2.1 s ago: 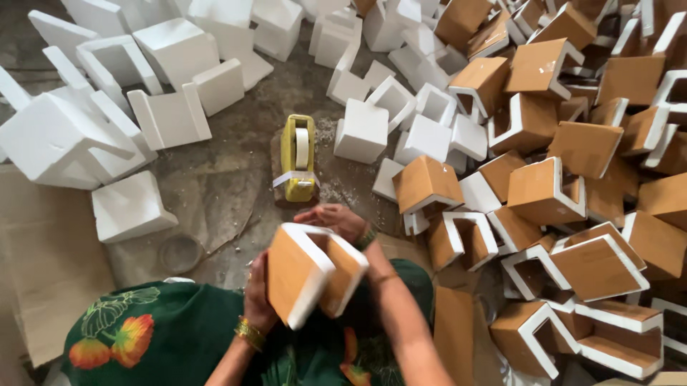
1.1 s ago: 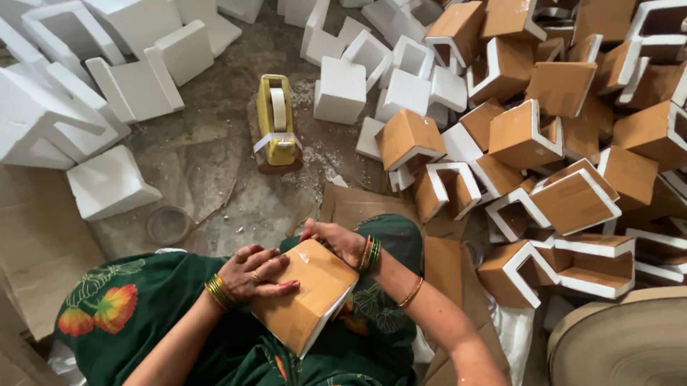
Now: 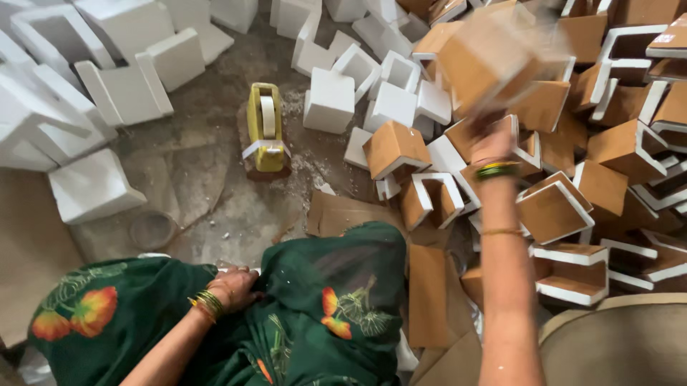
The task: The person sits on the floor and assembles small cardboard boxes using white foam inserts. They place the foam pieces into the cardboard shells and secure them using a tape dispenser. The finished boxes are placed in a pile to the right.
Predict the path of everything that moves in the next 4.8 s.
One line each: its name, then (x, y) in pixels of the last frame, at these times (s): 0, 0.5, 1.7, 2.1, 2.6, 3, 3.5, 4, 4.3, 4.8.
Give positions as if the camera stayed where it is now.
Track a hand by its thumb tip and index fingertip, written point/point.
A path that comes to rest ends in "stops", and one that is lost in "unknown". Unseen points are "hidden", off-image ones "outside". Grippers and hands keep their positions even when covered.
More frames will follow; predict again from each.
white U-shaped foam insert: (330, 102) (330, 102) (330, 102) (350, 113) (294, 165) (244, 217) (238, 228) (249, 211) (234, 233) (240, 241)
short brown cardboard strip: (427, 297) (427, 297) (260, 227) (275, 205) (265, 163) (265, 163) (262, 185) (123, 134) (189, 195) (235, 200)
left hand: (260, 296)/(252, 280) (264, 290)/(262, 287) (254, 248)/(252, 247) (272, 243)/(274, 246) (228, 194)/(235, 204) (220, 215)/(213, 208) (228, 218)/(220, 211) (241, 198)/(225, 187) (219, 197)/(222, 201) (236, 209)/(229, 202)
right hand: (517, 99)/(487, 103) (418, 231)/(427, 234) (347, 148)/(346, 150) (350, 138)/(366, 134) (302, 226)/(303, 221) (302, 202)/(297, 171) (293, 220)/(300, 185) (299, 228)/(292, 209) (260, 251)/(251, 223) (275, 195)/(278, 194)

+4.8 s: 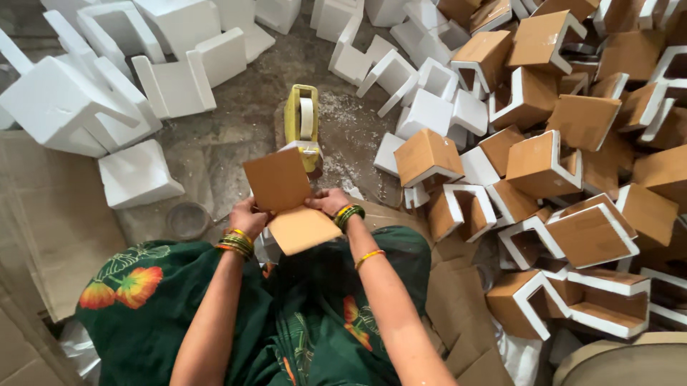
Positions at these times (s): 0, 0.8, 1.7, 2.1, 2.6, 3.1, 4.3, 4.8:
white U-shaped foam insert: (273, 242) (290, 218) (286, 207) (290, 209) (290, 208) (294, 202) (299, 209) (448, 217)
short brown cardboard strip: (290, 206) (293, 199) (292, 190) (297, 187) (302, 176) (309, 181) (315, 204) (479, 212)
left hand: (271, 212)/(264, 204) (265, 216)/(252, 213) (270, 208)/(255, 196) (285, 203)/(269, 182) (288, 198)/(274, 188) (265, 201)/(240, 193) (56, 275)/outside (262, 291)/(284, 241)
right hand: (308, 201)/(310, 200) (297, 214)/(312, 208) (299, 239)/(294, 223) (303, 237)/(302, 233) (295, 236)/(294, 232) (295, 230)/(289, 214) (298, 236)/(291, 226) (410, 226)/(423, 222)

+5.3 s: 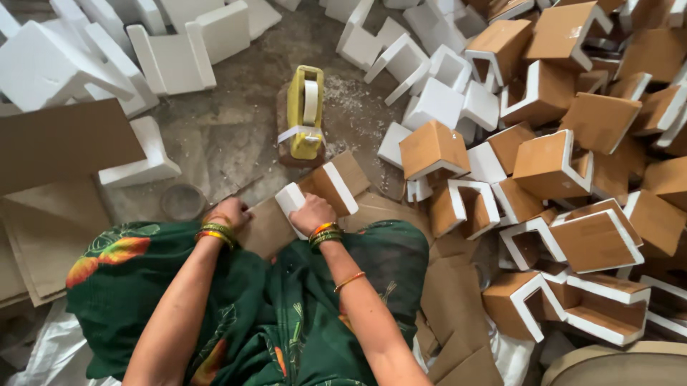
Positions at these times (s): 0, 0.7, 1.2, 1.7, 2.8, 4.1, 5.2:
white U-shaped foam insert: (317, 199) (305, 197) (282, 288) (294, 235) (299, 198) (297, 204) (296, 208)
short brown cardboard strip: (321, 193) (306, 198) (254, 309) (285, 233) (297, 196) (298, 203) (296, 208)
long brown cardboard strip: (295, 210) (315, 197) (296, 220) (291, 223) (296, 234) (293, 250) (291, 253)
left hand: (253, 217)/(248, 203) (253, 181)/(284, 207) (281, 198)/(297, 209) (277, 176)/(278, 187) (301, 164)/(291, 166) (297, 170)/(288, 173) (298, 175)/(289, 177)
right hand: (294, 211)/(302, 201) (269, 233)/(292, 213) (281, 341)/(265, 298) (302, 269)/(294, 255) (308, 196)/(307, 192) (316, 195)/(329, 182) (309, 187)/(309, 190)

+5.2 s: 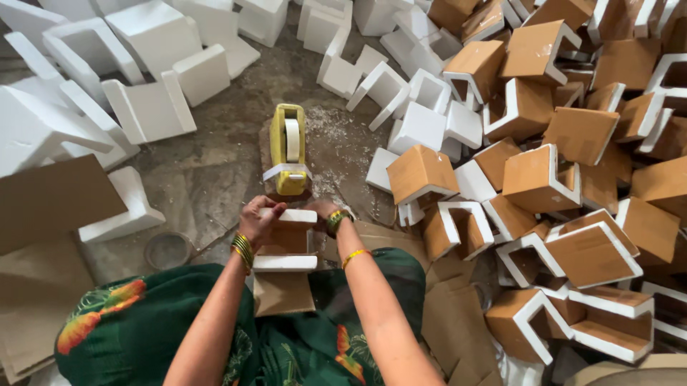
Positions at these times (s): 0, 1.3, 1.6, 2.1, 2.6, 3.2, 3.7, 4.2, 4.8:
white U-shaped foam insert: (286, 239) (291, 246) (291, 241) (293, 239) (296, 244) (308, 241) (292, 245) stops
short brown cardboard strip: (286, 239) (281, 242) (281, 241) (295, 235) (296, 242) (317, 233) (291, 245) stops
long brown cardboard strip: (283, 285) (287, 291) (288, 288) (287, 290) (292, 289) (282, 265) (290, 247) stops
left hand: (284, 208)/(276, 209) (272, 207)/(282, 209) (282, 231)/(282, 211) (284, 227)/(270, 204) (290, 232)/(289, 211) (260, 208)/(268, 229) (276, 229)/(282, 212) (274, 206)/(264, 202) (290, 219)/(286, 209)
right hand: (298, 216)/(299, 218) (285, 245)/(293, 242) (284, 245)/(289, 242) (286, 195)/(293, 195) (289, 206)/(301, 198) (316, 224)/(330, 207) (332, 217)/(340, 212) (306, 217)/(310, 198) (297, 220)/(297, 207)

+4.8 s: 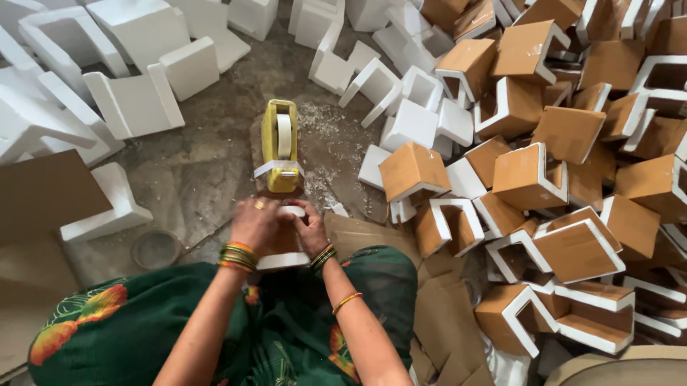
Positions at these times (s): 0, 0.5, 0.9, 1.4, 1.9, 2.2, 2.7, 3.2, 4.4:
left hand: (282, 212)/(277, 202) (280, 215)/(284, 203) (282, 218)/(283, 203) (284, 223)/(274, 202) (288, 220)/(272, 197) (273, 213)/(274, 196) (278, 215)/(266, 182) (265, 216)/(268, 200) (273, 221)/(269, 202)
right hand: (289, 213)/(289, 199) (276, 153)/(277, 161) (294, 231)/(293, 225) (293, 226)/(296, 218) (283, 202)/(283, 203) (292, 211)/(288, 203) (307, 219)/(308, 211) (297, 158)/(297, 157) (289, 184)/(296, 181)

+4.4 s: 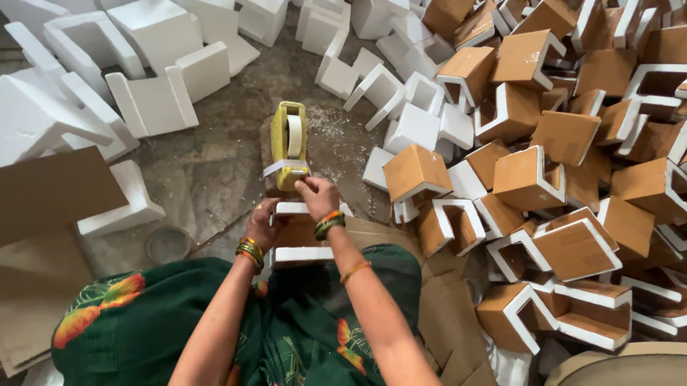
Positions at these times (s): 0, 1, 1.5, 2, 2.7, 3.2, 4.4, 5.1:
white U-shaped foam insert: (303, 233) (301, 231) (304, 228) (289, 231) (285, 218) (284, 210) (306, 251) (302, 269)
short brown cardboard strip: (298, 231) (301, 230) (301, 228) (300, 237) (285, 224) (284, 216) (322, 254) (319, 285)
long brown cardboard strip: (303, 234) (301, 232) (304, 230) (265, 228) (256, 218) (284, 214) (276, 251) (282, 259)
left hand: (282, 219)/(280, 201) (290, 217)/(286, 192) (286, 226)/(274, 214) (277, 247)/(251, 237) (276, 238)/(263, 234) (278, 234)/(271, 232) (278, 267)/(263, 243) (273, 264)/(274, 236)
right hand: (299, 183)/(306, 181) (286, 201)/(296, 190) (340, 211)/(343, 208) (301, 159)/(306, 157) (289, 274)/(291, 270) (288, 244)/(291, 238) (303, 197)/(293, 204) (339, 245)/(327, 238)

